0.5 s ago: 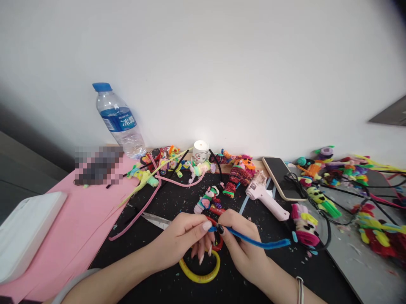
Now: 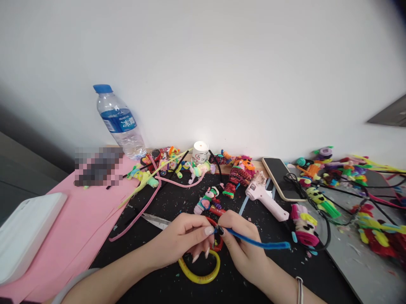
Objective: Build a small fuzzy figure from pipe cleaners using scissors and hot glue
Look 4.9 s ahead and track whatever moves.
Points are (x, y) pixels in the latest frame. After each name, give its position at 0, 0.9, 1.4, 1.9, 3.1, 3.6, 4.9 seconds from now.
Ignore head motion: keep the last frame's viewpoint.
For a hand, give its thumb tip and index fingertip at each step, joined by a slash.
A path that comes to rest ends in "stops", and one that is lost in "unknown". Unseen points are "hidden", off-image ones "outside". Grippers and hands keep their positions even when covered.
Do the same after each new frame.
long blue pipe cleaner: (251, 241) (217, 188) (187, 160) (172, 150) (212, 179) (212, 179) (207, 178)
red and yellow scissors: (187, 245) (190, 245) (192, 256) (215, 239) (216, 240) (215, 240) (185, 249)
left hand: (213, 227)/(210, 247) (190, 195)/(190, 210) (170, 177)/(175, 185) (156, 169)/(161, 177) (182, 191)/(183, 206) (185, 193)/(185, 208) (197, 205)/(203, 210)
right hand: (221, 228)/(217, 238) (209, 242)/(204, 236) (216, 269)/(208, 256) (208, 273)/(206, 251) (201, 241)/(216, 259) (201, 236)/(215, 255) (262, 200)/(266, 184)

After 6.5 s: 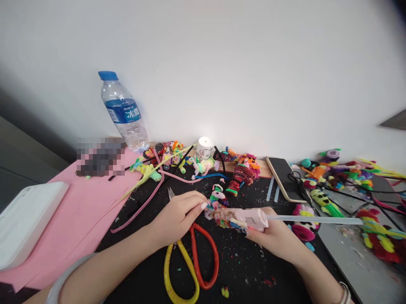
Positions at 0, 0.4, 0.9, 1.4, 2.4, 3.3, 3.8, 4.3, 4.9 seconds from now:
small blue pipe cleaner piece: (209, 203) (206, 199) (205, 198) (201, 190) (189, 176) (180, 166) (191, 186) (198, 198) (193, 202)
red and yellow scissors: (188, 245) (188, 245) (188, 245) (188, 245) (189, 246) (225, 244) (226, 246) (224, 246) (222, 247)
pale pink hot glue gun: (244, 218) (263, 209) (275, 196) (266, 193) (270, 195) stops
left hand: (204, 204)/(212, 211) (201, 201)/(208, 203) (199, 199)/(206, 201) (195, 192)/(203, 191) (186, 181)/(189, 179) (181, 171)/(182, 171) (190, 189)/(190, 196) (196, 200)/(195, 210) (193, 202)/(188, 212)
right hand: (241, 228)/(248, 236) (252, 216)/(256, 223) (266, 201)/(265, 195) (269, 200)/(278, 189) (198, 269)/(203, 252) (216, 266)/(218, 258) (219, 258)/(229, 253) (215, 260)/(227, 256) (210, 253)/(218, 268)

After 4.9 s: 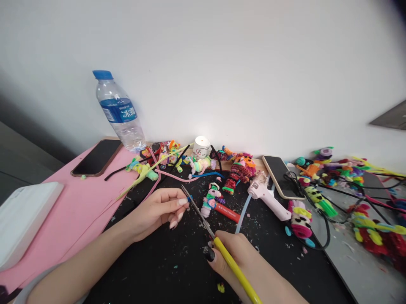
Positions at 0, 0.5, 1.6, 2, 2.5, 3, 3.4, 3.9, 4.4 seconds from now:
small blue pipe cleaner piece: (189, 199) (184, 198) (184, 201) (178, 191) (171, 177) (183, 186) (185, 189) (187, 191) (195, 202)
red and yellow scissors: (217, 242) (213, 241) (209, 241) (208, 241) (194, 253) (190, 242) stops
pale pink hot glue gun: (264, 193) (264, 193) (264, 193) (264, 193) (264, 193) (264, 193) (262, 189) (268, 188) (241, 215)
left hand: (188, 200)/(183, 209) (183, 199)/(180, 206) (179, 201)/(182, 201) (179, 198)/(182, 199) (172, 181)/(174, 183) (179, 192)/(185, 191) (182, 193)/(187, 194) (187, 194)/(188, 201) (190, 204)/(195, 208)

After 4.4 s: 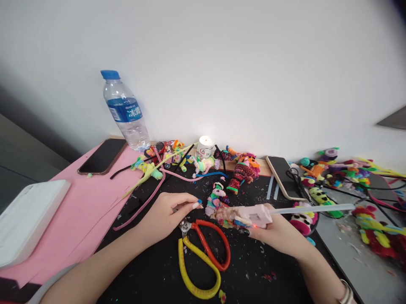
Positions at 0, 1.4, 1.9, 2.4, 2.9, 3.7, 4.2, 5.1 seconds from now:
pale pink hot glue gun: (246, 215) (235, 223) (236, 224) (244, 217) (242, 214) (249, 211) (280, 183) (276, 200)
right hand: (242, 227)/(236, 221) (232, 226)/(238, 229) (231, 230)/(232, 222) (236, 225)/(246, 230) (239, 222)/(242, 225) (244, 215)/(250, 222) (283, 195)/(281, 186) (225, 200)/(224, 198)

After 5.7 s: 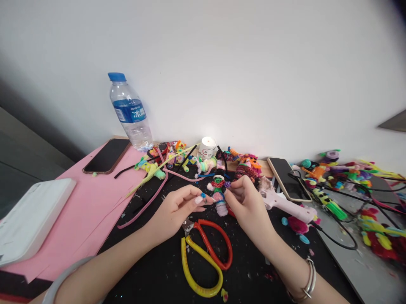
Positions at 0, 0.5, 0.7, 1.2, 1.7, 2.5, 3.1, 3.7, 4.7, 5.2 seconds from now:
small blue pipe cleaner piece: (204, 196) (207, 202) (214, 214) (217, 217) (214, 213) (214, 215) (215, 218) (214, 220) stops
small pink and green pipe cleaner figure: (219, 194) (233, 200) (241, 197) (232, 196) (228, 197) (228, 201) (227, 202) stops
left hand: (203, 197)/(208, 200) (204, 206)/(208, 208) (208, 216)/(211, 223) (215, 221)/(215, 233) (213, 218)/(213, 228) (211, 219)/(210, 229) (212, 223)/(210, 233) (213, 224)/(209, 234) (209, 221)/(211, 230) (209, 224)/(210, 232)
right hand: (225, 189)/(233, 192) (237, 193)/(235, 183) (246, 195)/(244, 192) (240, 197)/(243, 190) (237, 199)/(241, 193) (239, 200)/(240, 188) (235, 203)/(237, 191) (232, 204)/(234, 189) (233, 203)/(236, 192) (231, 205)/(232, 189)

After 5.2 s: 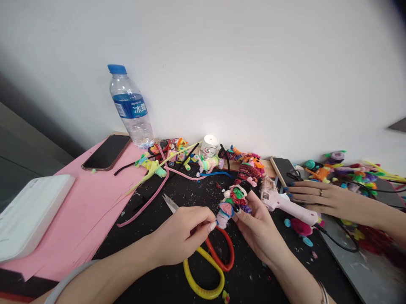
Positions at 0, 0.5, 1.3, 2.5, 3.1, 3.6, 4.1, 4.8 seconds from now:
small blue pipe cleaner piece: (217, 223) (217, 222) (210, 242) (208, 199) (212, 206) stops
pale pink hot glue gun: (281, 202) (281, 202) (281, 202) (290, 199) (258, 215) stops
small pink and green pipe cleaner figure: (231, 206) (231, 206) (223, 219) (197, 185) (202, 190) stops
left hand: (212, 225)/(212, 234) (209, 230)/(209, 232) (221, 229)/(208, 206) (203, 190)/(196, 185) (208, 195)/(201, 192) (207, 195)/(199, 194) stops
right hand: (235, 207)/(236, 190) (237, 204)/(235, 189) (226, 221)/(230, 191) (272, 209)/(267, 194) (249, 226)/(244, 209) (250, 225)/(245, 209) stops

